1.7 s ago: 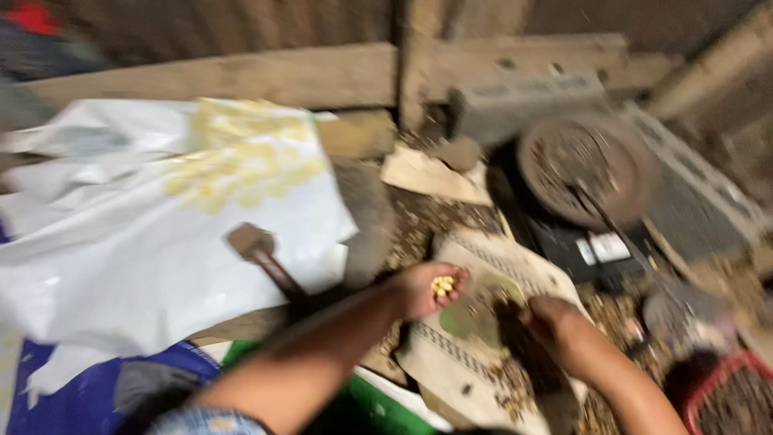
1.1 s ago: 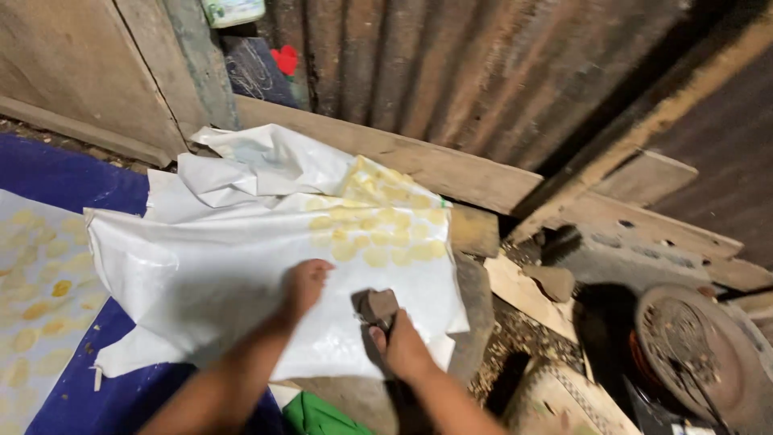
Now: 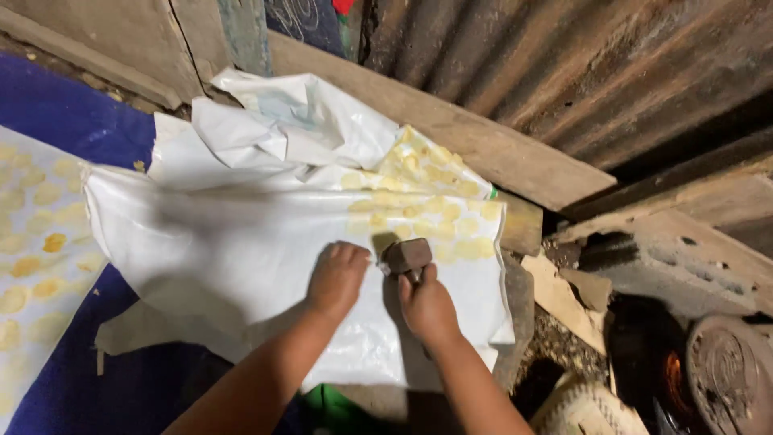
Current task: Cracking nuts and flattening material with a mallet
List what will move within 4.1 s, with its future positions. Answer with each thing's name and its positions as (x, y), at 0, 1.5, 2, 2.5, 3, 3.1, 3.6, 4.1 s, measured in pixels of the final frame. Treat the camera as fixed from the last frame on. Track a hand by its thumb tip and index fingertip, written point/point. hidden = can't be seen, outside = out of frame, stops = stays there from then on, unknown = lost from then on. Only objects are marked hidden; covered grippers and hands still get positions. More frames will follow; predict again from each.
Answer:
mallet with square head and brown handle: (409, 255) (410, 258) (408, 238) (378, 253) (407, 237) (378, 258) (385, 255) (372, 244)
handful of pale shelled nuts: hidden hidden (359, 262) (332, 262) hidden hidden hidden hidden
left hand: (364, 264)/(368, 255) (356, 265)/(356, 259) (356, 266)/(353, 266) (334, 269)/(333, 256) (343, 263)/(341, 260) (336, 260)/(332, 258) (337, 260)/(333, 254) (330, 262)/(329, 260)
right hand: (404, 280)/(423, 277) (406, 284)/(426, 280) (404, 263)/(421, 266) (378, 280)/(398, 272) (397, 262)/(401, 279) (372, 286)/(395, 279) (380, 282)/(402, 278) (376, 272)/(388, 269)

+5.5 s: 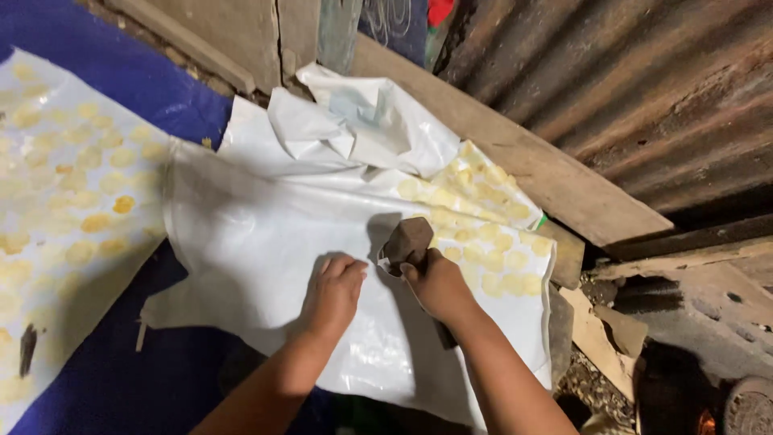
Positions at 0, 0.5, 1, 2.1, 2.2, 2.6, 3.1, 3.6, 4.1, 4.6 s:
mallet with square head and brown handle: (409, 240) (421, 239) (393, 280) (381, 242) (390, 239) (398, 247) (372, 244) (453, 337) (440, 319) (440, 319)
long-handled wire strainer: (752, 417) (752, 417) (752, 417) (752, 417) (752, 417) (752, 417) (752, 417) (752, 417) outside (696, 420)
left hand: (365, 275)/(367, 265) (376, 281)/(381, 274) (351, 286)/(355, 272) (334, 279)/(343, 268) (333, 279)/(342, 268) (342, 272)/(344, 253) (328, 274)/(338, 246) (296, 243)/(305, 217) unknown
right hand: (405, 270)/(422, 269) (416, 266)/(433, 262) (390, 308)/(409, 297) (376, 274)/(394, 272) (379, 270)/(392, 270) (395, 271)/(403, 272) (374, 266)/(392, 263) (438, 361)/(457, 359) outside outside

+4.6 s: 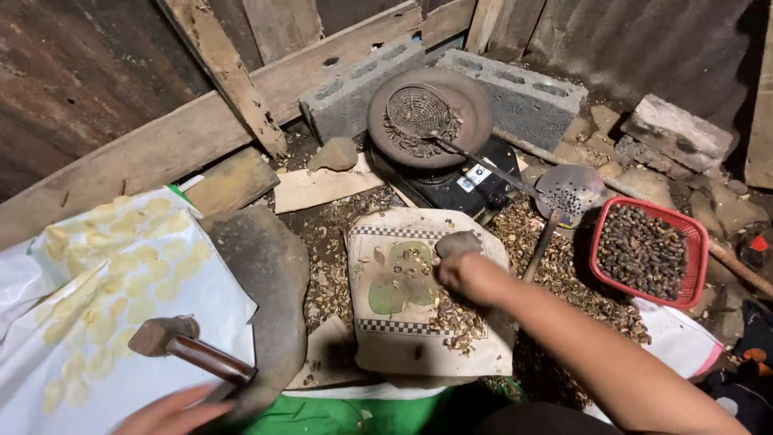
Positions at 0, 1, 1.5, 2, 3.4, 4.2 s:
mallet with square head and brown handle: (161, 337) (161, 337) (161, 337) (161, 337) (189, 210) (214, 239)
right hand: (447, 276)/(447, 275) (455, 273)/(454, 270) (464, 300)/(466, 295) (470, 321)/(473, 315) (184, 243)/(206, 231) (214, 258)/(234, 243)

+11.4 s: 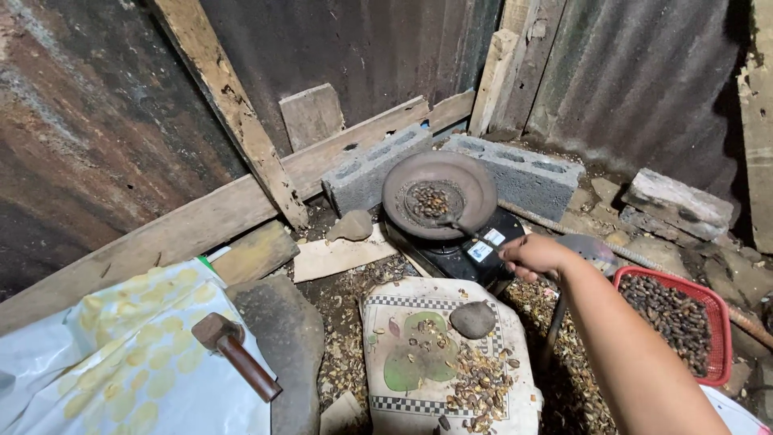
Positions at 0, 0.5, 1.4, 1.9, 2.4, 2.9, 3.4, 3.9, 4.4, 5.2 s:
round grey stone: (472, 319) (472, 319) (472, 319) (472, 319) (472, 319) (472, 319) (459, 298) (453, 365) (454, 343) (442, 346)
handful of brown roasted nuts: hidden hidden hidden hidden hidden (432, 212) (420, 343) hidden hidden hidden
right hand: (508, 258)/(503, 263) (495, 245)/(495, 250) (507, 254)/(504, 257) (516, 255)/(506, 257) (429, 212)/(446, 217) (435, 214)/(436, 211) (454, 322)/(451, 301) (469, 384)/(450, 355) (457, 358)/(453, 331) (446, 362)/(441, 338)

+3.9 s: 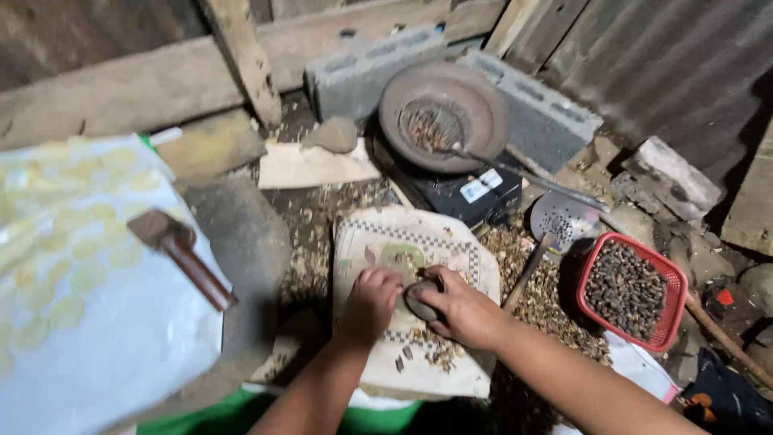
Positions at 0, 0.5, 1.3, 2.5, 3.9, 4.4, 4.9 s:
round grey stone: (423, 300) (429, 279) (417, 279) (408, 259) (404, 264) (399, 268) (380, 280)
left hand: (400, 291)/(401, 287) (411, 300)/(407, 289) (399, 293)/(400, 278) (389, 286)/(383, 277) (387, 289)/(383, 278) (375, 288)/(376, 283) (372, 295)/(365, 288)
right hand: (435, 319)/(421, 289) (430, 294)/(430, 266) (418, 296)/(416, 271) (409, 269)/(412, 249) (407, 282)/(407, 258) (399, 284)/(404, 265) (389, 297)/(385, 272)

